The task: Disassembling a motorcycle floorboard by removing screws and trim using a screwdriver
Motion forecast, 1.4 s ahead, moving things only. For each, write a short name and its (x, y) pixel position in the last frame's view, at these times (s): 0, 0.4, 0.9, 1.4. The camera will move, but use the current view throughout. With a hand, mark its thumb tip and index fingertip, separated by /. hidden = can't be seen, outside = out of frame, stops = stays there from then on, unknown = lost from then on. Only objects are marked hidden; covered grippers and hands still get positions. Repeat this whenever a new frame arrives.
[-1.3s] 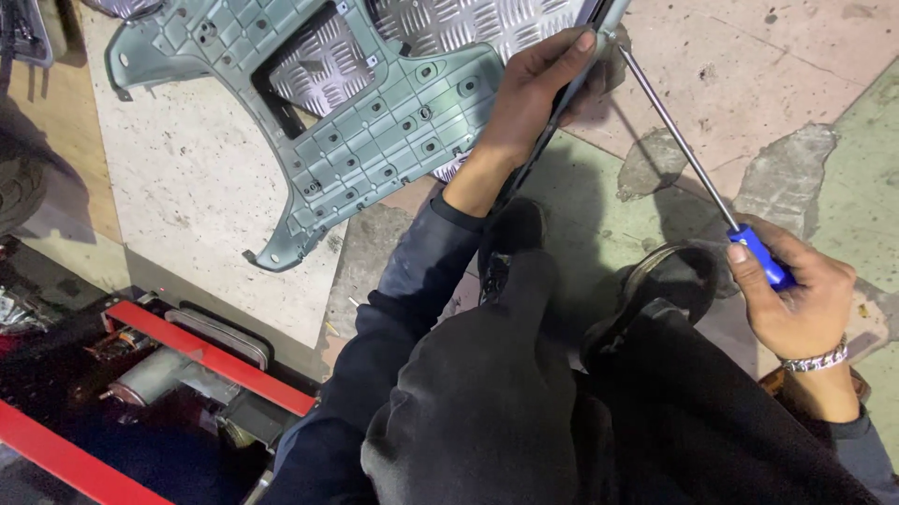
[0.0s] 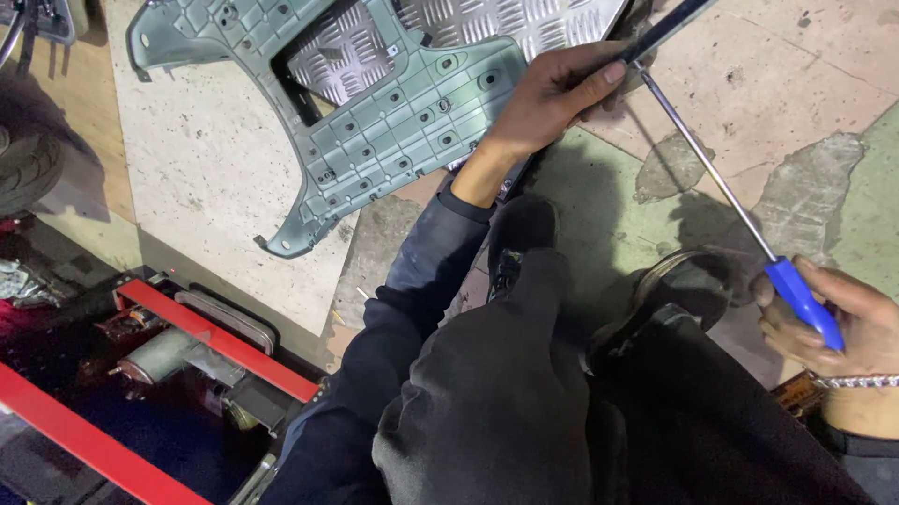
long black trim strip: (657, 34) (664, 36) (667, 35) (698, 64)
left hand: (617, 79)/(639, 49) (619, 86)/(639, 57) (623, 81)/(642, 70) (645, 107)/(657, 98)
right hand: (806, 262)/(762, 299) (795, 268)/(753, 292) (792, 253)/(775, 258) (764, 236)/(752, 247)

